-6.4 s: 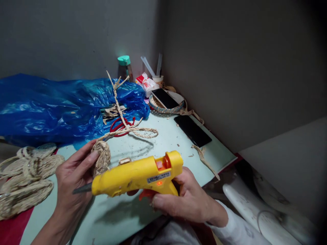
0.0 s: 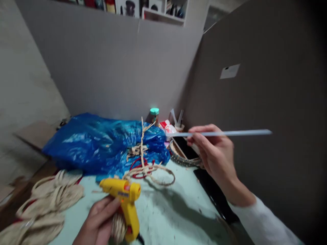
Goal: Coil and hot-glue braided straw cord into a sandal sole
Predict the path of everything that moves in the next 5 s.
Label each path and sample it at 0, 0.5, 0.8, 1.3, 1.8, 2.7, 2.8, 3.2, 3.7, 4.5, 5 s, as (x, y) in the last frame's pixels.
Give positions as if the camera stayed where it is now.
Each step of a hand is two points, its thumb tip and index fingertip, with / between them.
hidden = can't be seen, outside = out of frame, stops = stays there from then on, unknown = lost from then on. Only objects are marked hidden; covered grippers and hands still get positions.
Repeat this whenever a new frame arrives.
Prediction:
yellow hot glue gun: (126, 197) (127, 210) (130, 210) (133, 209) (134, 210) (135, 209) (137, 211) (139, 217) (138, 216) (164, 190) (179, 182)
coiled braided straw sole with loose cord: (119, 227) (121, 242) (125, 239) (127, 236) (129, 227) (127, 227) (127, 232) (130, 233) (131, 230) (128, 211) (122, 212)
long translucent glue stick: (220, 133) outside outside (207, 239) (201, 216) (191, 219) (192, 228) (200, 231) (201, 221) outside (225, 184)
left hand: (125, 191)/(126, 191) (124, 212)/(123, 197) (128, 211)/(126, 199) (130, 209)/(128, 204) (134, 212)/(135, 207) (134, 215)/(136, 215) (136, 219)/(138, 215) (138, 224)/(137, 228) (138, 226)/(138, 220) (131, 207)/(134, 200) (124, 199)/(126, 183)
right hand: (190, 131)/(190, 131) (183, 240)/(193, 237) (177, 233)/(185, 232) (174, 230)/(184, 229) (178, 207)/(182, 215) (166, 215)/(168, 205) (162, 221)/(160, 210) (165, 226)/(162, 220) (160, 218)/(164, 227) (161, 209)/(158, 196) (180, 195)/(173, 197)

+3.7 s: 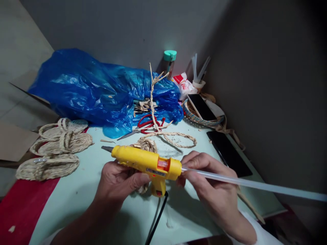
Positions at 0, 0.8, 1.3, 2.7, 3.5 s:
yellow hot glue gun: (152, 166) (189, 144) (208, 138) (204, 152) (204, 151)
coiled braided straw sole with loose cord: (145, 177) (141, 161) (133, 160) (140, 160) (140, 160)
long translucent glue stick: (250, 184) (322, 236) (307, 143) hidden hidden
left hand: (153, 175)/(151, 169) (144, 157)/(148, 151) (135, 149)/(136, 134) (139, 155)/(146, 149) (138, 154)/(141, 149)
right hand: (182, 171)/(185, 180) (184, 163)/(178, 150) (210, 151)/(194, 153) (196, 165)/(188, 154) (198, 162)/(187, 157)

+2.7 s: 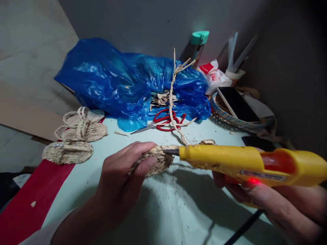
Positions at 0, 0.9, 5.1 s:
left hand: (153, 155)/(162, 149) (152, 154)/(156, 148) (156, 140)/(157, 135)
right hand: (235, 184)/(221, 164) (243, 183)/(221, 170) unknown

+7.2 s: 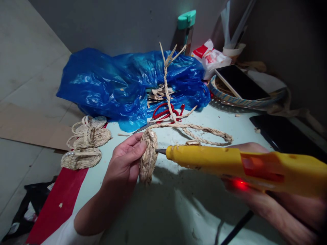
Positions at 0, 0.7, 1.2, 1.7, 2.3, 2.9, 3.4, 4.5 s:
yellow hot glue gun: hidden (242, 168) (203, 156) (193, 170) (197, 180) stops
coiled braided straw sole with loose cord: (148, 157) (149, 157) (132, 145) (135, 153) (150, 163) (154, 159) stops
long translucent glue stick: hidden outside (248, 131) (237, 148) (247, 151) stops
left hand: (152, 139)/(153, 133) (152, 139)/(153, 132) (135, 128)/(132, 119) (139, 138)/(138, 122) (152, 155)/(161, 137) (153, 150)/(157, 136) (151, 147)/(154, 134) (152, 143)/(147, 130)

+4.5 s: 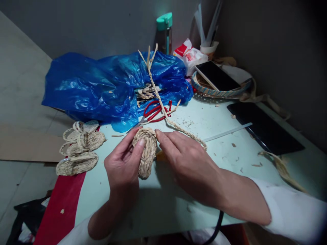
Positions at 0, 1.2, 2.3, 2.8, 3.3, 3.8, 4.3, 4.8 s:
coiled braided straw sole with loose cord: (145, 152) (144, 147) (158, 160) (163, 152) (175, 121) (166, 123) (162, 127) (162, 133)
left hand: (144, 137)/(139, 127) (146, 141)/(137, 131) (151, 144)/(148, 140) (118, 124)/(130, 116) (135, 129)/(136, 138) (144, 131)/(144, 136) (136, 131)/(136, 145) (140, 131)/(143, 129)
right hand: (173, 149)/(155, 133) (155, 148)/(144, 138) (163, 157)/(153, 154) (171, 145)/(160, 147) (180, 105)/(168, 111) (172, 111)/(158, 106) (168, 115)/(157, 108) (166, 120)/(157, 113)

